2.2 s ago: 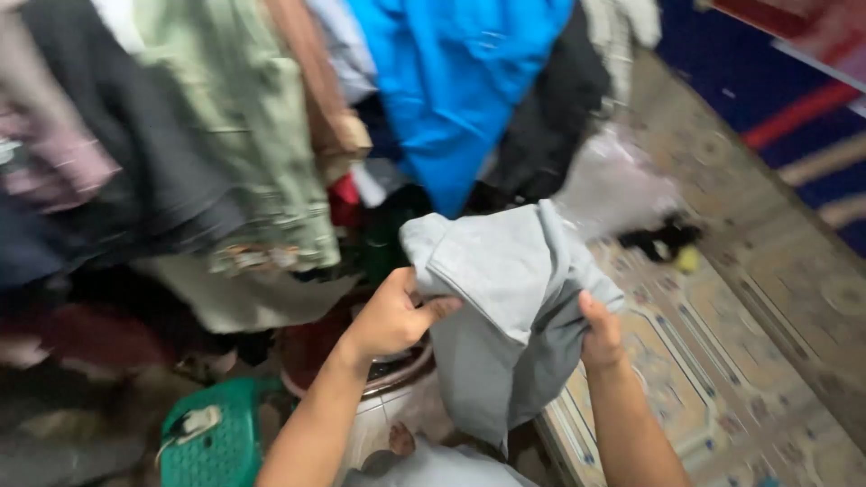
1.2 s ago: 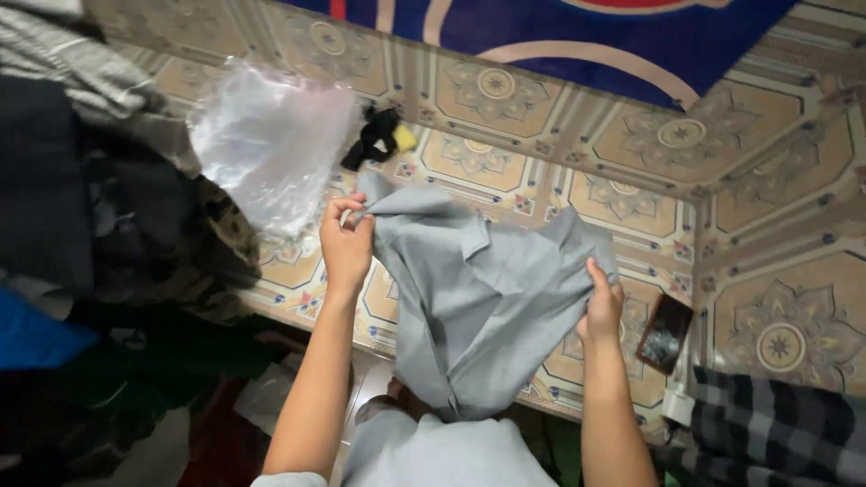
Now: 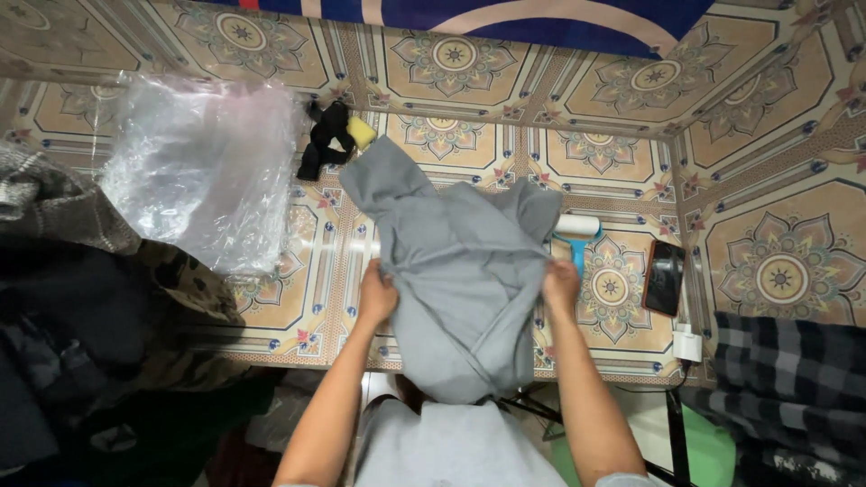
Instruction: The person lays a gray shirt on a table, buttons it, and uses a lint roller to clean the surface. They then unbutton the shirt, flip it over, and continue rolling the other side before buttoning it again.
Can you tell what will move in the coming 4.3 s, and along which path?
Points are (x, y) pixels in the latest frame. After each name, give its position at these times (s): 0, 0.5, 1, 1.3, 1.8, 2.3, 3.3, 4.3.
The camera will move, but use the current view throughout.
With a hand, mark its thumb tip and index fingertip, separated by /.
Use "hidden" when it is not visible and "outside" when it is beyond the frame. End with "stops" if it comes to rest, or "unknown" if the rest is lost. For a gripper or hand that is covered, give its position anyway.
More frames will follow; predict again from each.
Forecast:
gray button-up shirt: (463, 271) (451, 274) (451, 287) (452, 282) (430, 277) (403, 287) (430, 375) (454, 346)
left hand: (387, 276)/(387, 261) (418, 303)/(376, 271) (368, 329)/(348, 290) (434, 290)/(414, 258) (461, 284)/(430, 246) (448, 306)/(454, 289) (282, 360)/(262, 365) (345, 348)/(333, 331)
right hand: (548, 265)/(551, 266) (499, 301)/(531, 284) (550, 305)/(558, 297) (511, 287)/(517, 295) (430, 335)/(437, 328) (438, 366)/(446, 371) (587, 335)/(586, 318) (591, 333)/(586, 326)

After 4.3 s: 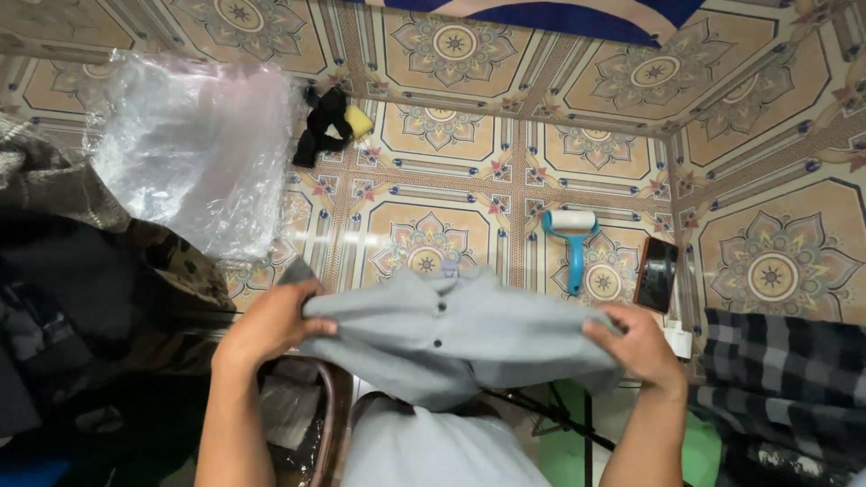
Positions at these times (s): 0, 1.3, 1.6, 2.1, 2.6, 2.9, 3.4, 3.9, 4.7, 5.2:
gray button-up shirt: (447, 335) (453, 249) (452, 254) (451, 253) (456, 241) (460, 234) (459, 237) (462, 243) (459, 253) (462, 254)
blue lint roller: (574, 239) (574, 239) (604, 293) (621, 299) stops
left hand: (336, 334)/(325, 317) (439, 277)/(433, 239) (444, 279)/(435, 242) (438, 274)/(434, 240) (408, 230)/(392, 196) (412, 218)/(396, 183) (413, 214)/(398, 181) (458, 325)/(450, 306) (449, 326)/(451, 326) (447, 339)/(450, 325)
right hand: (584, 326)/(579, 320) (569, 273)/(603, 257) (591, 310)/(604, 308) (521, 268)/(544, 243) (488, 246)/(507, 223) (491, 233)/(510, 211) (492, 234)/(511, 213) (495, 236)/(514, 216) (461, 338)/(459, 330) (459, 342)/(458, 335)

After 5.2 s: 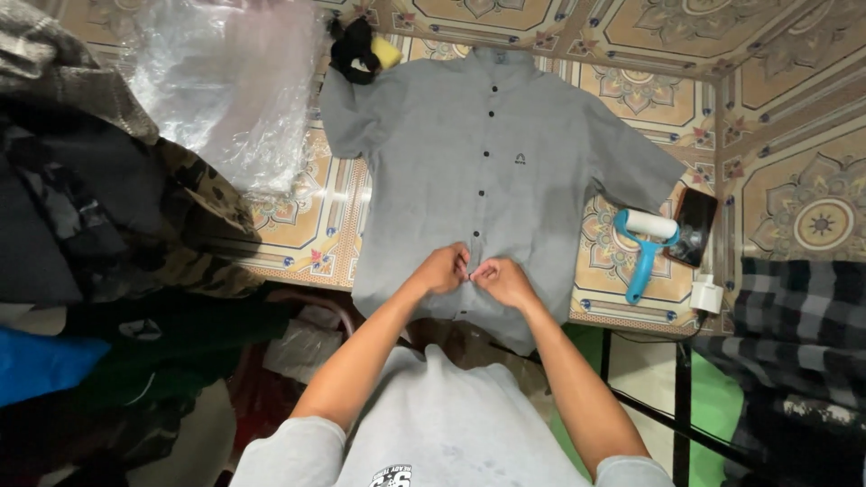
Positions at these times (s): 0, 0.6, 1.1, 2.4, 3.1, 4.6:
left hand: (463, 278)/(467, 265) (470, 283)/(466, 255) (465, 281)/(461, 258) (465, 320)/(455, 298) (461, 324)/(451, 298) (463, 318)/(459, 288)
right hand: (475, 281)/(474, 276) (474, 281)/(473, 278) (471, 288)/(467, 277) (472, 318)/(473, 310) stops

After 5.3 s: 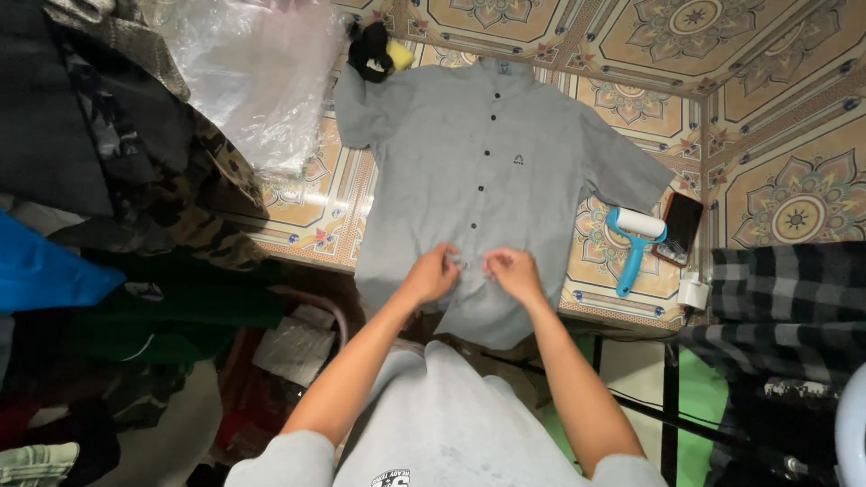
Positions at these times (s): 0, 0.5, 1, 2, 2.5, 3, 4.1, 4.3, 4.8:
left hand: (453, 268)/(455, 254) (467, 225)/(464, 213) (467, 227)/(458, 203) (465, 226)/(458, 207) (467, 228)/(473, 224) (466, 230)/(470, 223) (465, 230)/(465, 214) stops
right hand: (488, 262)/(482, 259) (475, 233)/(474, 225) (475, 229)/(475, 227) (471, 229)/(473, 222) (475, 230)/(476, 227) (477, 229)/(476, 228) (476, 233)/(476, 231) (473, 232)/(473, 230) (487, 233)/(477, 231)

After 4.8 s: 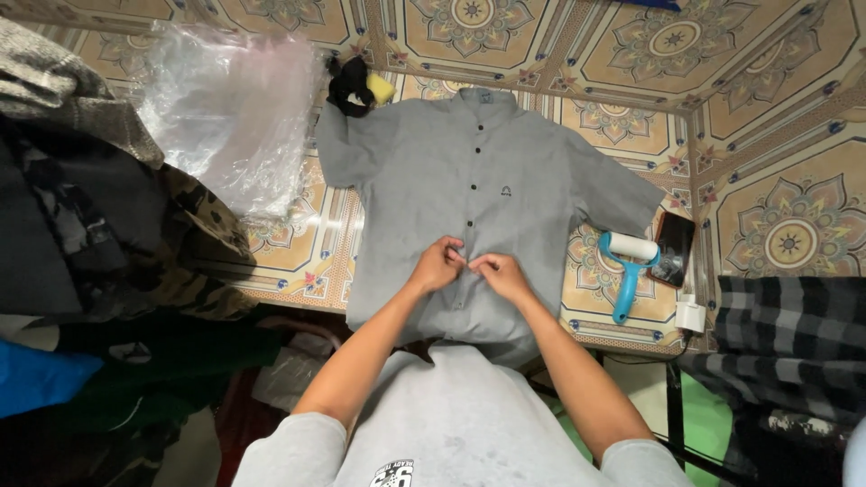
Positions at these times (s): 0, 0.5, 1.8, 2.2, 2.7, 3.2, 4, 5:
left hand: (461, 265)/(461, 246) (469, 222)/(458, 210) (462, 222)/(455, 208) (467, 185)/(465, 178) (470, 187)/(458, 169) (459, 181)/(448, 159) (467, 181)/(447, 155) (475, 150)/(452, 124)
right hand: (481, 265)/(470, 263) (476, 225)/(474, 219) (470, 237)/(467, 222) (482, 193)/(480, 188) (478, 189)/(476, 186) (477, 188)/(474, 187) (475, 190)/(472, 185) (483, 153)/(479, 152)

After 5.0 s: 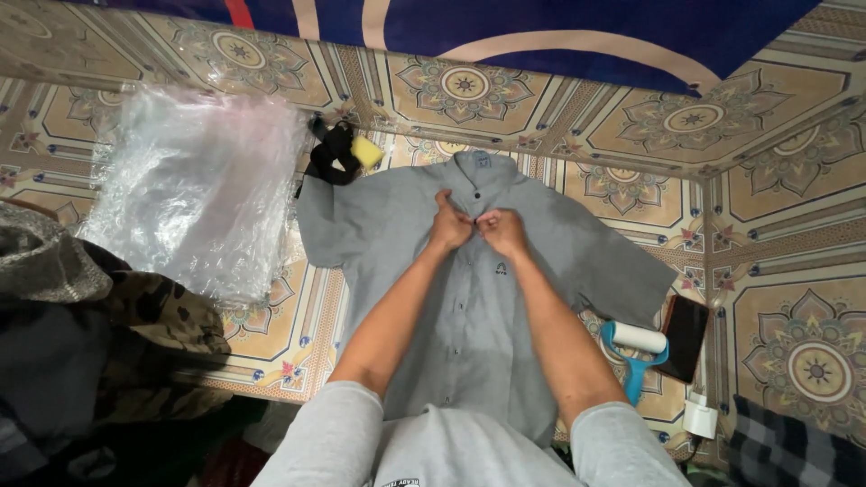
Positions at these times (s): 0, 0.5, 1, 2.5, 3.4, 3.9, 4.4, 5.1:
gray button-up shirt: (465, 284) (464, 285) (466, 285) (468, 284) (465, 285) (466, 287) (464, 290) (460, 301)
left hand: (472, 225)/(448, 193) (474, 223)/(449, 196) (470, 221)/(445, 191) (477, 197)/(458, 154) (473, 199)/(456, 157) (470, 197)/(452, 157) (475, 224)/(464, 210) (360, 215)/(354, 207)
right hand: (481, 223)/(477, 220) (478, 227)/(475, 225) (479, 226)/(476, 224) (479, 200)/(479, 195) (480, 201)/(478, 198) (466, 214)/(478, 205) (524, 222)/(526, 220) (579, 238)/(579, 237)

